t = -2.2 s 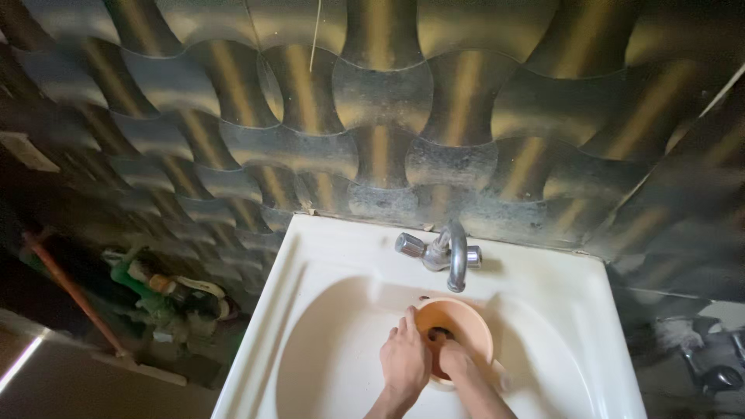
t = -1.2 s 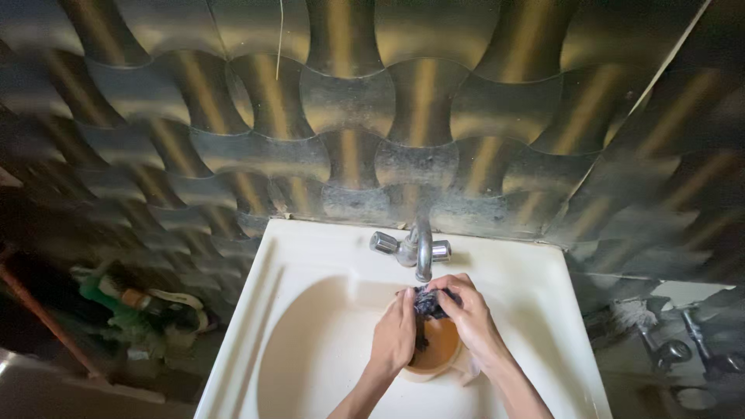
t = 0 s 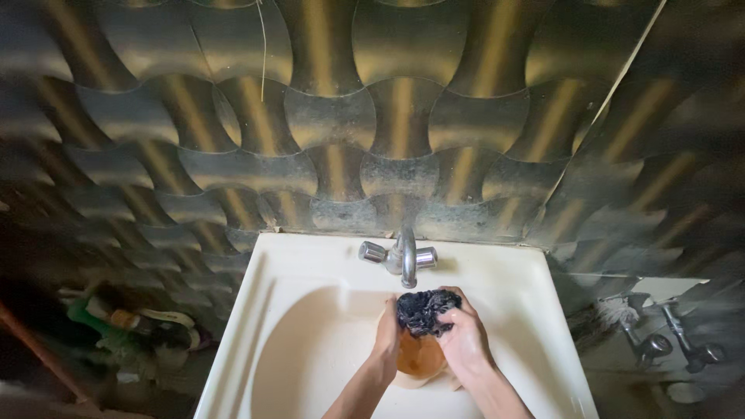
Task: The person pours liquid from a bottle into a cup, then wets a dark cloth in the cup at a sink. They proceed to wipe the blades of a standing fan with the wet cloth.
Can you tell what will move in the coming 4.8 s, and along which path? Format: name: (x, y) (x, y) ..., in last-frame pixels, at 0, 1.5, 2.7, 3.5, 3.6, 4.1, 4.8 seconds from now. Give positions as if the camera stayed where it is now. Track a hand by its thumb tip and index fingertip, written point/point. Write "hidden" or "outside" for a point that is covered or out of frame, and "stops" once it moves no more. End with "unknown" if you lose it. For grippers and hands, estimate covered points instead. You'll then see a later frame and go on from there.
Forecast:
dark cloth: (426, 312) (422, 322) (459, 329) (537, 363) (524, 354) (483, 302) (538, 343)
left hand: (393, 298)/(414, 306) (417, 292)/(417, 315) (477, 344)/(452, 318) (552, 372)/(531, 344) (552, 341)/(516, 338) (486, 295)/(466, 285) (530, 363)/(531, 264)
right hand: (444, 317)/(438, 291) (419, 330)/(427, 299) (475, 344)/(491, 334) (536, 383)/(537, 363) (545, 370)/(540, 348) (514, 349)/(505, 317) (563, 379)/(572, 339)

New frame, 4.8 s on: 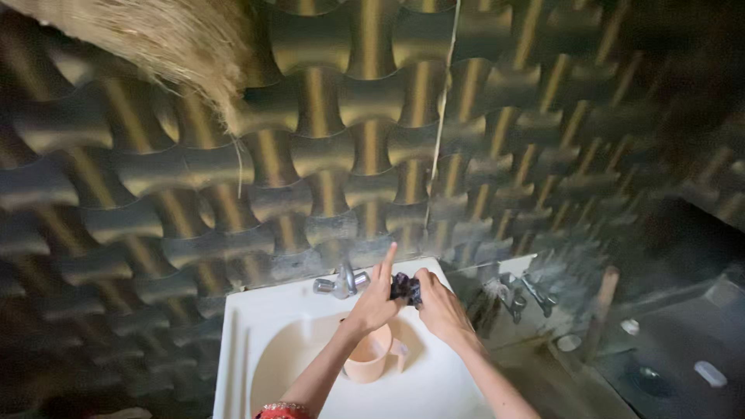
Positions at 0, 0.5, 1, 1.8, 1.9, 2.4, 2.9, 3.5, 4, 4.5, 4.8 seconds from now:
dark cloth: (405, 289) (490, 318) (675, 398) outside outside hidden hidden hidden hidden hidden hidden
left hand: (403, 300)/(390, 247) (469, 318)/(496, 275) (644, 386)/(687, 338) outside unknown
right hand: (423, 305)/(420, 281) (498, 331)/(499, 287) outside/(706, 352) outside outside unknown

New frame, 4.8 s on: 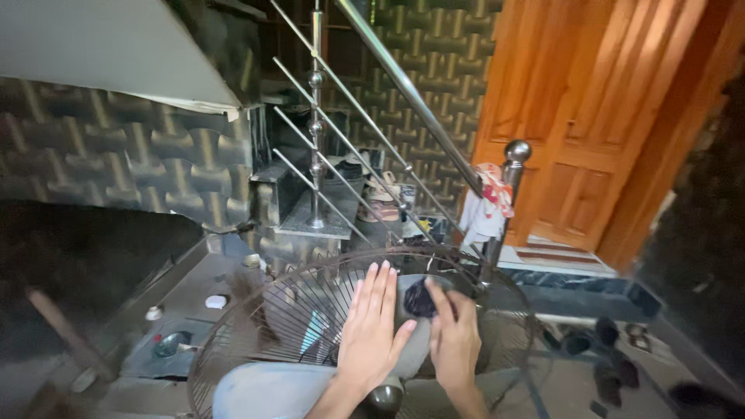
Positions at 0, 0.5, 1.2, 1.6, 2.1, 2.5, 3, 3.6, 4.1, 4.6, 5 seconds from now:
dark cloth: (423, 298) (414, 338) (405, 336) (421, 291) (408, 346) (421, 288) (409, 277) (399, 344) (418, 307) (400, 353) (398, 362)
left hand: (414, 322)/(389, 271) (412, 311)/(396, 262) (401, 308)/(383, 263) (397, 311)/(379, 266) (394, 310)/(376, 265) (399, 314)/(377, 265) (402, 320)/(376, 267) (403, 322)/(370, 265) (400, 321)/(367, 266) stops
right hand: (440, 320)/(431, 284) (424, 344)/(407, 323) (402, 365)/(385, 344) (418, 316)/(408, 293) (409, 369)/(393, 349) (415, 302)/(416, 278) (404, 298)/(401, 274) (398, 366)/(380, 345) (423, 325)/(411, 301) (401, 374)/(384, 357) (403, 377)/(391, 353)

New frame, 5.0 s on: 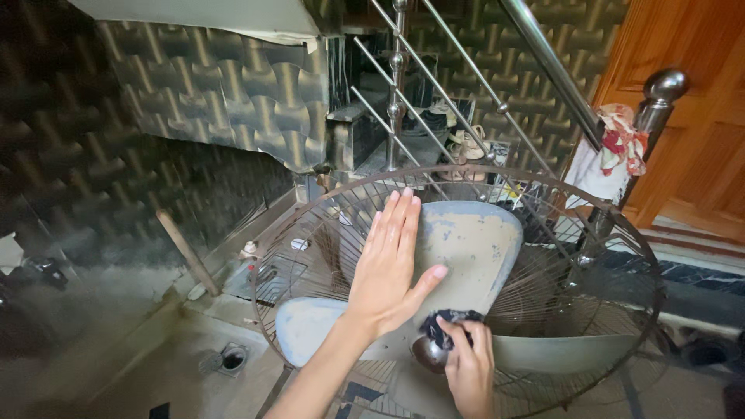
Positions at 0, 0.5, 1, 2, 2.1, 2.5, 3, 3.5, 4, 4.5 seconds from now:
dark cloth: (451, 327) (451, 262) (454, 329) (478, 264) (484, 233) (476, 277) (456, 247) (458, 254) (451, 283) (467, 241)
left hand: (447, 269)/(411, 197) (445, 266)/(411, 199) (442, 271)/(408, 202) (446, 273)/(421, 205) (447, 273)/(421, 206) (442, 270)/(421, 205) (448, 276)/(413, 202) (448, 276)/(420, 207) (449, 274)/(424, 202) (462, 282)/(423, 206)
right hand: (456, 346)/(442, 315) (459, 287)/(454, 257) (460, 351)/(441, 325) (490, 281)/(489, 252) (491, 261)/(488, 227) (470, 306)/(453, 270) (463, 271)/(446, 235) (465, 275)/(451, 244) (447, 309)/(435, 279) (481, 266)/(468, 229)

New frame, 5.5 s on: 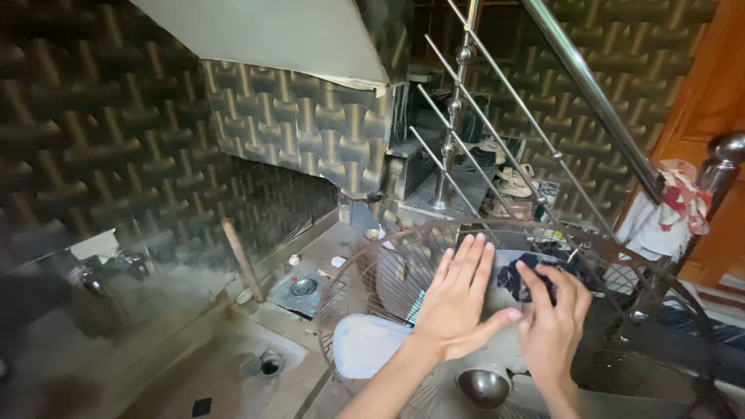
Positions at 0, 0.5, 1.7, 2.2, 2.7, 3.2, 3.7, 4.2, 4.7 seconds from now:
dark cloth: (526, 278) (534, 296) (518, 297) (523, 270) (530, 283) (514, 316) (544, 291) (537, 309) (535, 330)
right hand: (530, 307)/(522, 269) (529, 317)/(522, 283) (484, 326)/(491, 289) (494, 297)/(499, 260) (522, 305)/(518, 268) (511, 343)/(493, 309) (542, 315)/(536, 273) (541, 331)/(535, 289) (533, 355)/(521, 314)

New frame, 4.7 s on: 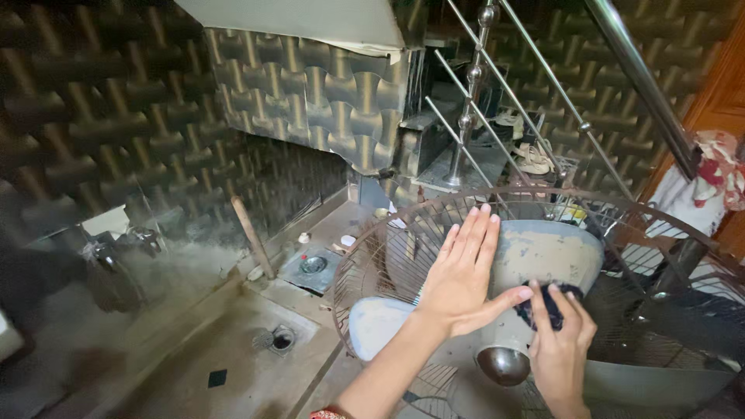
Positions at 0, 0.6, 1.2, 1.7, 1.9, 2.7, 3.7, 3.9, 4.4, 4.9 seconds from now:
dark cloth: (547, 305) (542, 271) (522, 317) (511, 316) (504, 339) (564, 298) (563, 300) (561, 299) (568, 271) (533, 321)
left hand: (529, 294)/(489, 214) (532, 286)/(501, 211) (533, 282)/(506, 213) (531, 281)/(506, 213) (535, 284)/(508, 211) (533, 281)/(504, 209) (532, 284)/(505, 211) stops
right hand: (543, 330)/(532, 289) (546, 300)/(535, 265) (527, 337)/(515, 304) (506, 335)/(494, 306) (510, 362)/(489, 331) (574, 325)/(566, 287) (581, 327)/(574, 287) (581, 325)/(571, 284) (585, 301)/(579, 258) (549, 347)/(545, 309)

